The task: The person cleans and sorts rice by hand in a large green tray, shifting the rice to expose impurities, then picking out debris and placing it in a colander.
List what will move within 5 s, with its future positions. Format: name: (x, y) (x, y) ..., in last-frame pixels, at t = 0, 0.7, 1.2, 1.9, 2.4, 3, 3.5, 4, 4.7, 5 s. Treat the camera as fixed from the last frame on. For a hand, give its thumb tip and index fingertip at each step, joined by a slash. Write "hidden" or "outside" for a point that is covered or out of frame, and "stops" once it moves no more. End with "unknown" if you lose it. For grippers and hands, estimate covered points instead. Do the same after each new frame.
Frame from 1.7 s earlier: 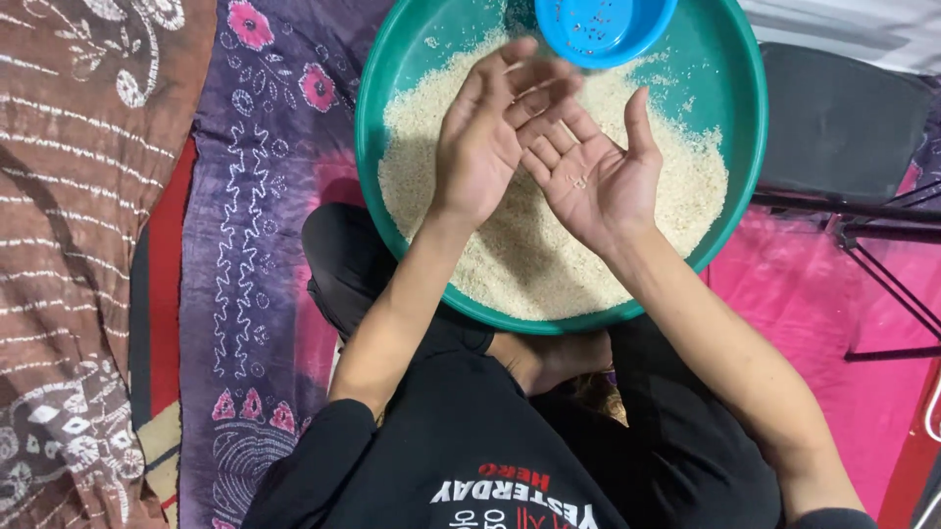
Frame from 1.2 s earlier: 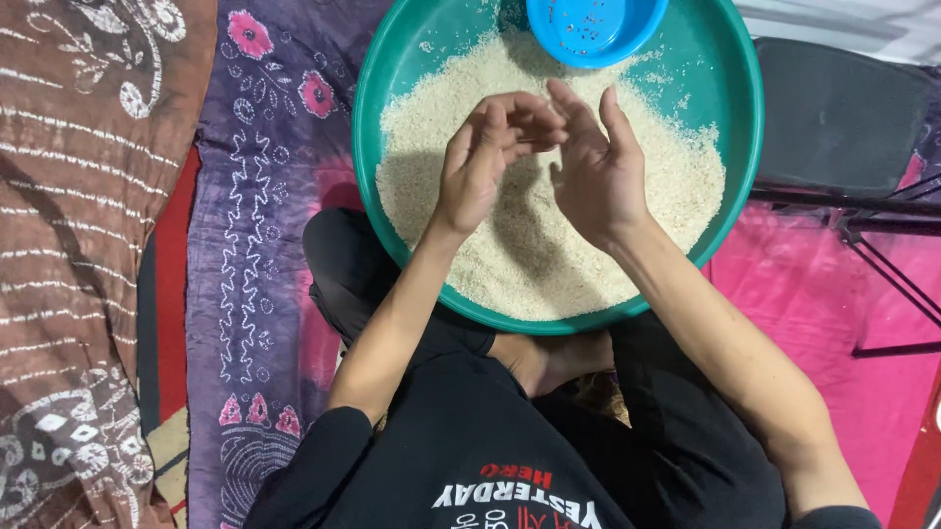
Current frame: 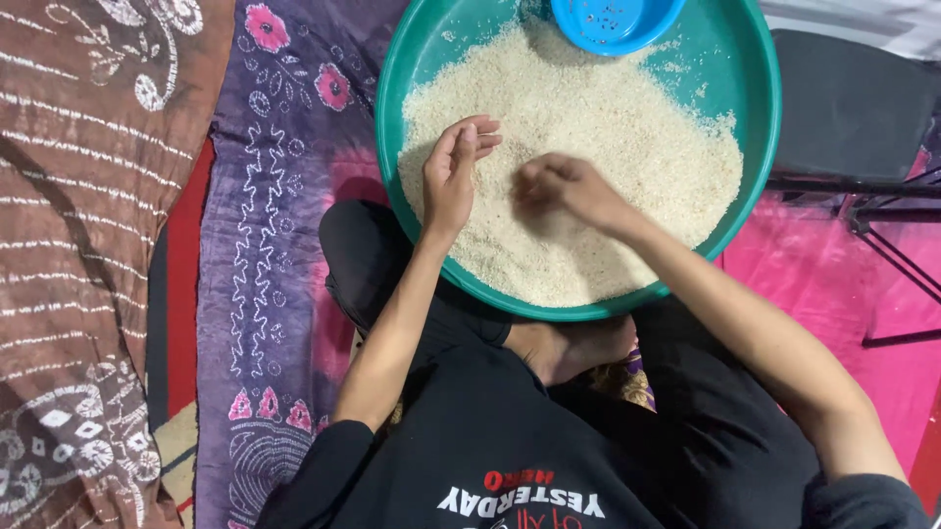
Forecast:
left hand: (467, 129)/(486, 118) (487, 219)/(499, 195) (508, 188)/(508, 177) (584, 215)/(587, 182) (552, 203)/(556, 165) (548, 150)/(545, 121) (550, 147)/(566, 118) (553, 144)/(548, 120) (529, 142)/(543, 117) (539, 145)/(547, 122)
right hand: (528, 170)/(517, 175) (533, 169)/(530, 158) (630, 114)/(619, 114) (599, 187)/(600, 188) (591, 176)/(583, 167) (641, 125)/(622, 74) (634, 124)/(621, 90) (619, 137)/(603, 103) (598, 149)/(598, 136) (599, 144)/(596, 131)

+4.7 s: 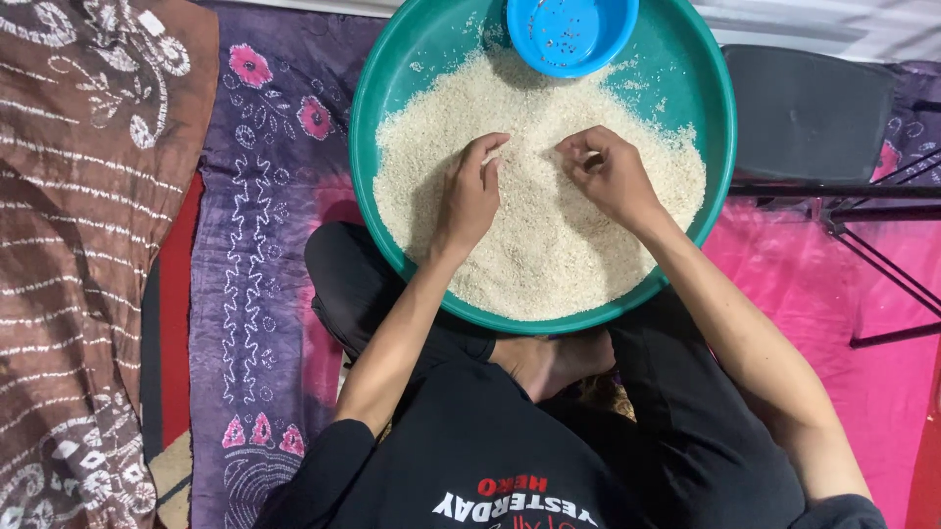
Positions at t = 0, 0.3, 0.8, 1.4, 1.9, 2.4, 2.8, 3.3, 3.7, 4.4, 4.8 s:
left hand: (496, 162)/(506, 137) (507, 163)/(512, 141) (508, 163)/(514, 138) (542, 167)/(543, 132) (538, 173)/(538, 140) (535, 166)/(532, 141) (525, 158)/(527, 138) (510, 161)/(526, 143) (481, 168)/(499, 174) (520, 174)/(516, 170) (519, 183)/(516, 175)
right hand: (564, 165)/(563, 152) (564, 159)/(560, 148) (564, 158)/(563, 148) (576, 118)/(530, 137) (540, 140)/(512, 153) (537, 134)/(518, 167) (536, 137)/(517, 167) (543, 144)/(513, 169) (542, 143)/(499, 168) (548, 150)/(501, 162) (549, 158)/(506, 169)

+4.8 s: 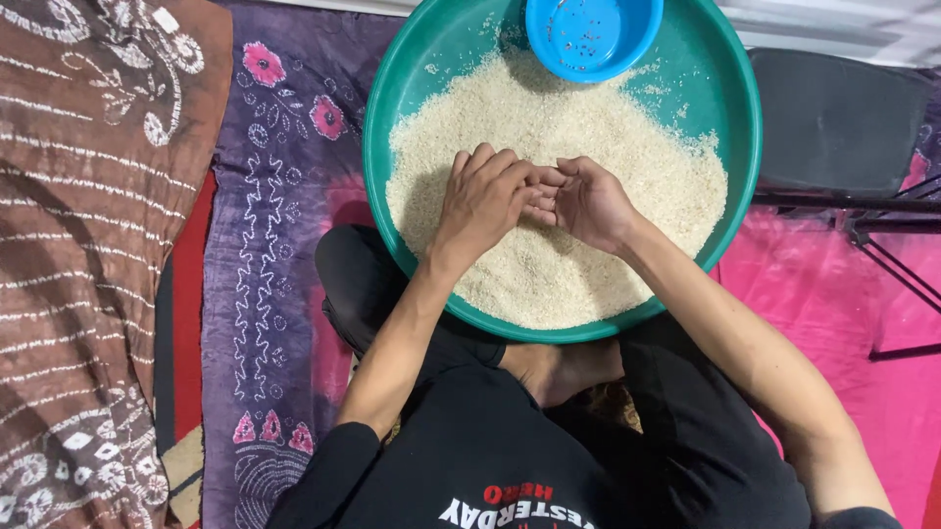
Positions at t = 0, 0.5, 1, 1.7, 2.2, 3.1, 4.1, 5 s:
pile of white rice: (554, 193) (554, 193) (549, 192) (546, 199) stops
left hand: (535, 193)/(532, 184) (527, 195)/(519, 190) (498, 177)/(497, 176) (510, 204)/(518, 183) (523, 207)/(531, 192) (564, 137)/(568, 120) (524, 89)/(528, 78) (529, 200)/(532, 166)
right hand: (566, 166)/(521, 177) (561, 153)/(513, 161) (552, 210)/(522, 192) (556, 212)/(544, 191) (567, 210)/(558, 182) (557, 203)/(562, 173) (600, 125)/(597, 81) (565, 211)/(551, 164)

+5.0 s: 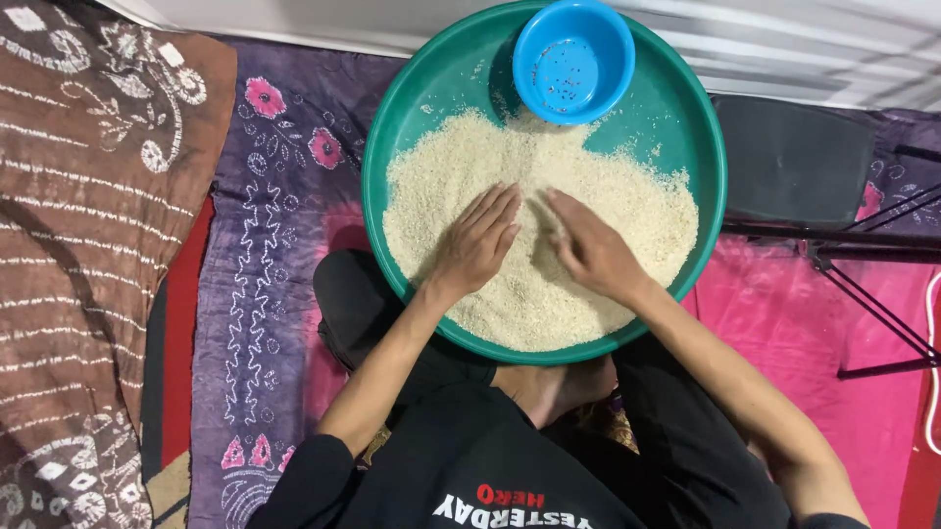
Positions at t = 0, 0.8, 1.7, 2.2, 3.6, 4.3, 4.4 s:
left hand: (520, 228)/(523, 197) (514, 213)/(513, 181) (502, 181)/(518, 170) (476, 161)/(513, 156) (458, 183)/(527, 160) (455, 183)/(528, 166) (446, 173)/(521, 144)
right hand: (554, 239)/(541, 196) (525, 243)/(509, 202) (572, 211)/(569, 171) (540, 228)/(534, 221) (510, 262)/(497, 210) (506, 279)/(495, 217) (502, 306)/(484, 251)

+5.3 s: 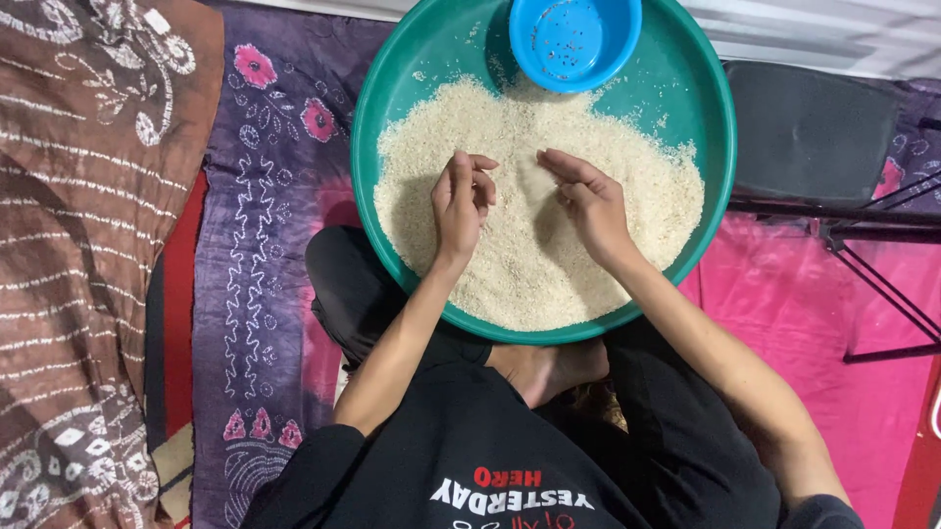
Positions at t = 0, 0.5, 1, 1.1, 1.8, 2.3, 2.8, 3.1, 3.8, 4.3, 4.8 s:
left hand: (458, 155)/(493, 165) (472, 172)/(501, 164) (445, 186)/(472, 174) (453, 189)/(478, 176) (475, 206)/(494, 189) (492, 198)/(498, 181) (508, 184)/(505, 178) (522, 190)/(521, 186) (505, 188)/(505, 180) (501, 188)/(502, 175) (475, 172)/(482, 158)
right hand: (563, 194)/(548, 146) (598, 176)/(585, 149) (522, 216)/(492, 173) (514, 221)/(481, 186) (562, 195)/(550, 185) (560, 218)/(545, 210) (559, 190)/(550, 176) (544, 182)/(529, 166) (622, 151)/(613, 139) (540, 218)/(516, 178) (599, 173)/(596, 155)

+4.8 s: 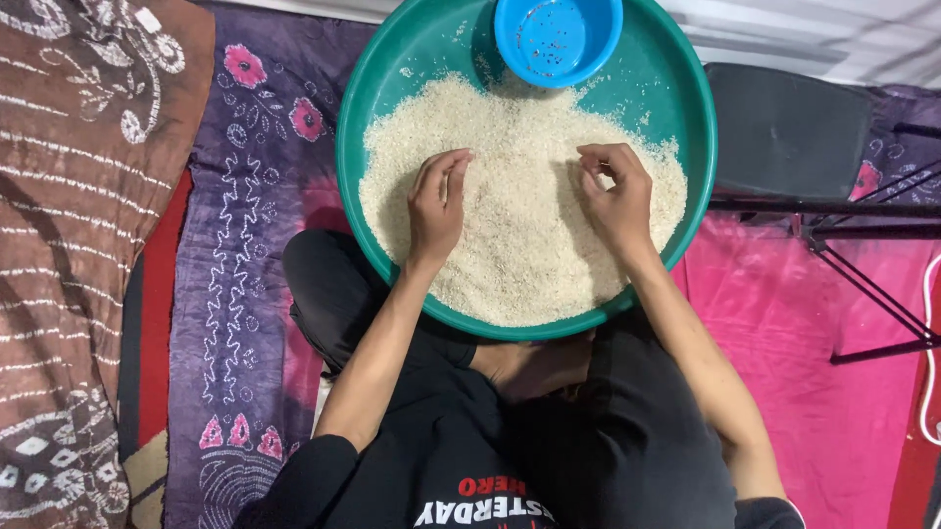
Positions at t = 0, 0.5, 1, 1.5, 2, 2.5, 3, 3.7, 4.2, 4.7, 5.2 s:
left hand: (460, 165)/(468, 151) (470, 130)/(494, 122) (447, 143)/(486, 114) (438, 149)/(487, 128) (463, 154)/(517, 137) (426, 133)/(475, 111) (446, 136)/(497, 110) (455, 152)/(501, 130) (465, 163)/(500, 138) (533, 225)/(542, 210) (499, 199)/(511, 192)
right hand: (585, 169)/(581, 150) (480, 223)/(468, 175) (470, 228)/(459, 184) (472, 217)/(466, 166) (457, 243)/(451, 180) (458, 275)/(431, 242) (464, 260)/(452, 195) (475, 243)/(472, 171) (620, 143)/(584, 126) (604, 158)/(588, 143) (579, 196)/(562, 177)

